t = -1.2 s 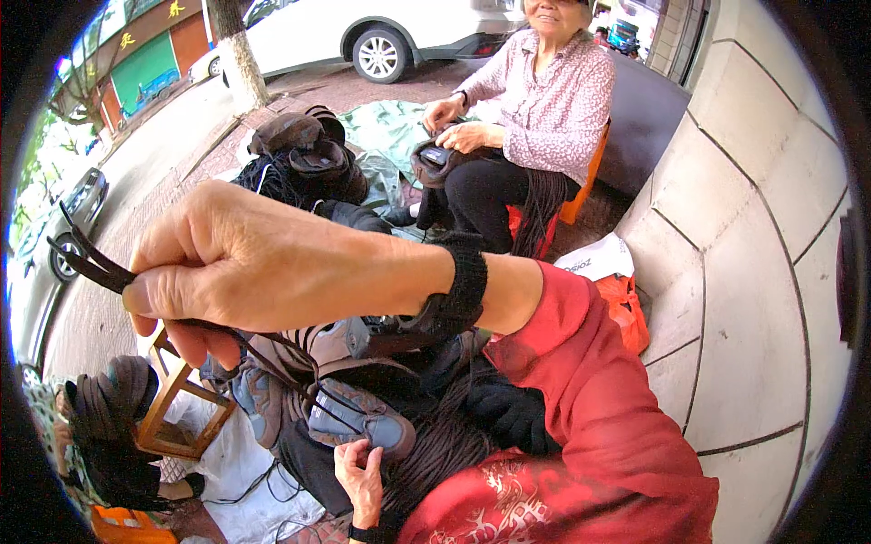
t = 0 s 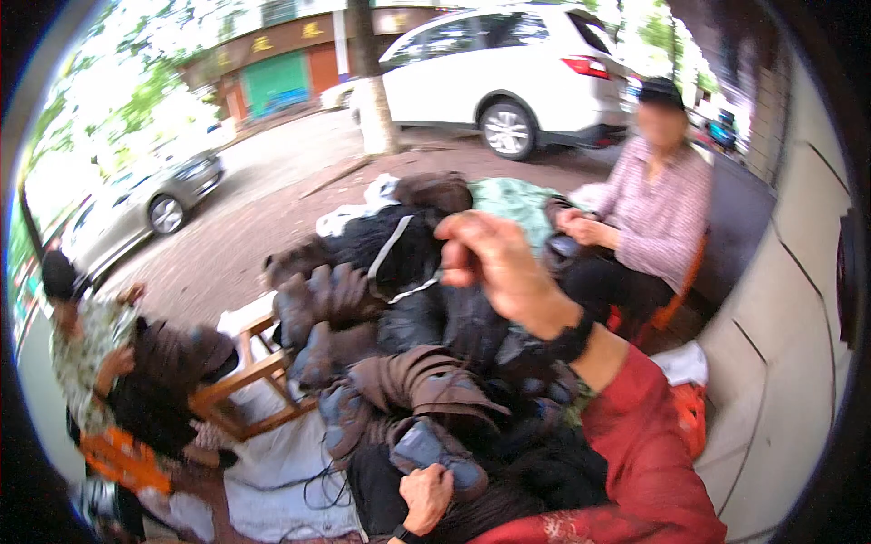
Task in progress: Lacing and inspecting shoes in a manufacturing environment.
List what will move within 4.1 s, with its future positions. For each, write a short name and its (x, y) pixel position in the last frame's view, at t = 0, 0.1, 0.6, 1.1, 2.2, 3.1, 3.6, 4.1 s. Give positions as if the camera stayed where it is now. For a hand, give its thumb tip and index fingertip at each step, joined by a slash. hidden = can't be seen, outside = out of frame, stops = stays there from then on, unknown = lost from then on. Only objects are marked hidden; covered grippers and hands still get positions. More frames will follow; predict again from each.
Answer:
dark brown shoelace: (450, 340) (455, 342) (472, 352) hidden (453, 364) (441, 361) (453, 378) (455, 363)
left hand: (453, 472)/(444, 473) (456, 475)/(449, 474) (455, 465)/(449, 460) (456, 478)/(452, 474) (440, 480)/(434, 470) (451, 481)/(447, 484) (472, 466)/(473, 456) (465, 466)/(460, 462)
right hand: (465, 221)/(448, 241) (481, 223)/(464, 243) (486, 226)/(474, 243) (464, 255)/(459, 276) (428, 255)/(404, 274) (376, 320)/(363, 351) (365, 335)/(357, 366) (400, 317)/(398, 347)

